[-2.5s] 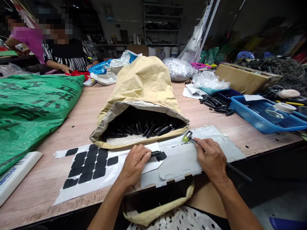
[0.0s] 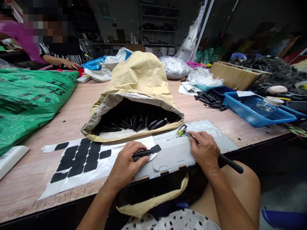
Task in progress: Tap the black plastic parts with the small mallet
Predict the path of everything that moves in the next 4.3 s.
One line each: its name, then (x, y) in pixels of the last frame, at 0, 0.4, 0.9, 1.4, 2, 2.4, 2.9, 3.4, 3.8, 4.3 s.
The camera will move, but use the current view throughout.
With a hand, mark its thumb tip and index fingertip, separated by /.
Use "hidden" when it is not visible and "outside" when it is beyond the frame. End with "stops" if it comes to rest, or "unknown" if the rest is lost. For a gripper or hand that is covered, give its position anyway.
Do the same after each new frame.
small mallet with yellow-green head: (205, 146) (205, 149) (169, 164) (172, 166) (200, 145) stops
right hand: (192, 137)/(189, 132) (193, 140)/(188, 132) (165, 163)/(150, 152) (168, 162)/(154, 151) (187, 137)/(183, 133) stops

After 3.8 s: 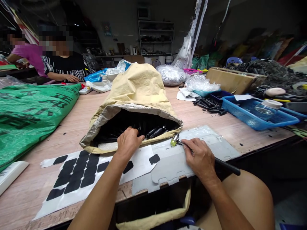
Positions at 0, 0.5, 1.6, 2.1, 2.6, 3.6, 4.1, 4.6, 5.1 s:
small mallet with yellow-green head: (201, 153) (200, 153) (175, 164) (172, 168) (174, 170) (202, 148) stops
black plastic part: hidden (142, 156) (144, 161) (144, 162) (144, 162) (145, 160) hidden hidden hidden
left hand: (143, 135)/(139, 137) (143, 158)/(142, 154) (147, 165)/(145, 160) (147, 166)/(145, 162) (146, 166)/(145, 162) (144, 157)/(145, 162) unknown
right hand: (187, 146)/(182, 140) (187, 145)/(182, 140) (166, 159)/(155, 150) (162, 161)/(150, 154) (165, 165)/(150, 156) (189, 144)/(185, 140) stops

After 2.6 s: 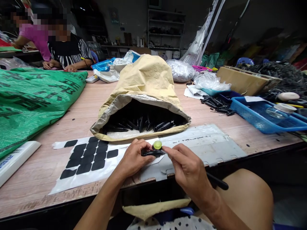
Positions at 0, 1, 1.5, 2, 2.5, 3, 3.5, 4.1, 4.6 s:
small mallet with yellow-green head: (185, 162) (209, 145) (209, 145) (209, 145) (209, 145) (209, 145) (212, 149) (182, 164) (188, 162)
black plastic part: hidden hidden hidden hidden hidden (154, 148) (150, 155) stops
left hand: (154, 157)/(152, 154) (153, 148)/(153, 153) unknown
right hand: (175, 157)/(162, 147) (196, 140)/(192, 136) (196, 140)/(193, 136) (196, 140)/(192, 136) (196, 140)/(193, 136) (196, 140)/(193, 136) (199, 141)/(194, 134) (175, 161)/(160, 149) (180, 156)/(168, 146)

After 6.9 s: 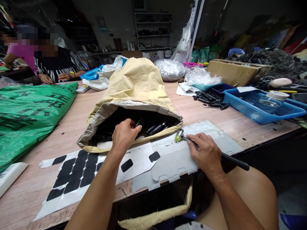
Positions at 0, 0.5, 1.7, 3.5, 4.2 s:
small mallet with yellow-green head: (206, 148) (207, 148) (173, 168) (199, 150) (199, 150)
black plastic part: (138, 125) (140, 159) (141, 161) hidden hidden
left hand: (141, 128)/(137, 129) (146, 163)/(142, 157) (143, 164)/(143, 160) (161, 204)/(160, 205) (139, 143)/(137, 141)
right hand: (191, 141)/(188, 136) (192, 141)/(188, 135) (164, 160)/(150, 153) (185, 145)/(181, 141) (185, 145)/(181, 141)

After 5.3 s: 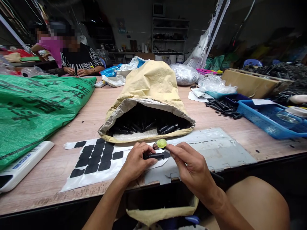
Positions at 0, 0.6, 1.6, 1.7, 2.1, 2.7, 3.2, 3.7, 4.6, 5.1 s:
small mallet with yellow-green head: (185, 159) (188, 164) (208, 152) stops
black plastic part: (154, 156) (153, 156) (154, 154) (154, 154) (176, 195) hidden hidden hidden hidden hidden
left hand: (156, 159)/(155, 155) (154, 160)/(155, 156) (154, 155)/(156, 154) (154, 154)/(156, 154) (171, 191)/(174, 191) (170, 219)/(172, 207) (133, 131)/(129, 128) (132, 133)/(128, 136) (155, 157)/(155, 149) (156, 156)/(155, 154)
right hand: (175, 156)/(164, 146) (179, 156)/(166, 148) (194, 147)/(190, 142) stops

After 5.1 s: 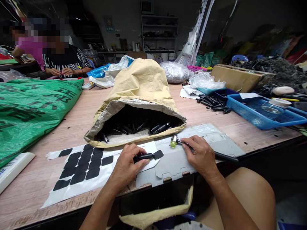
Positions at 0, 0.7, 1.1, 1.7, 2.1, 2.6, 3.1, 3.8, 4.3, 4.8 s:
small mallet with yellow-green head: (199, 148) (200, 148) (198, 150) (199, 148) (192, 150) (170, 168) (178, 167) (189, 159) (173, 164) (175, 166)
left hand: (147, 158)/(147, 156) (149, 160)/(145, 143) (147, 162)/(129, 134) (143, 163)/(143, 153) (147, 161)/(146, 157) (148, 160)/(146, 159) (147, 162)/(145, 158) stops
right hand: (186, 144)/(182, 140) (183, 146)/(181, 137) (161, 151)/(170, 127) (184, 149)/(183, 141) (182, 147)/(176, 142) (166, 164)/(150, 155) (171, 161)/(157, 151) (178, 151)/(170, 144) (164, 158)/(151, 148) (169, 159)/(156, 150)

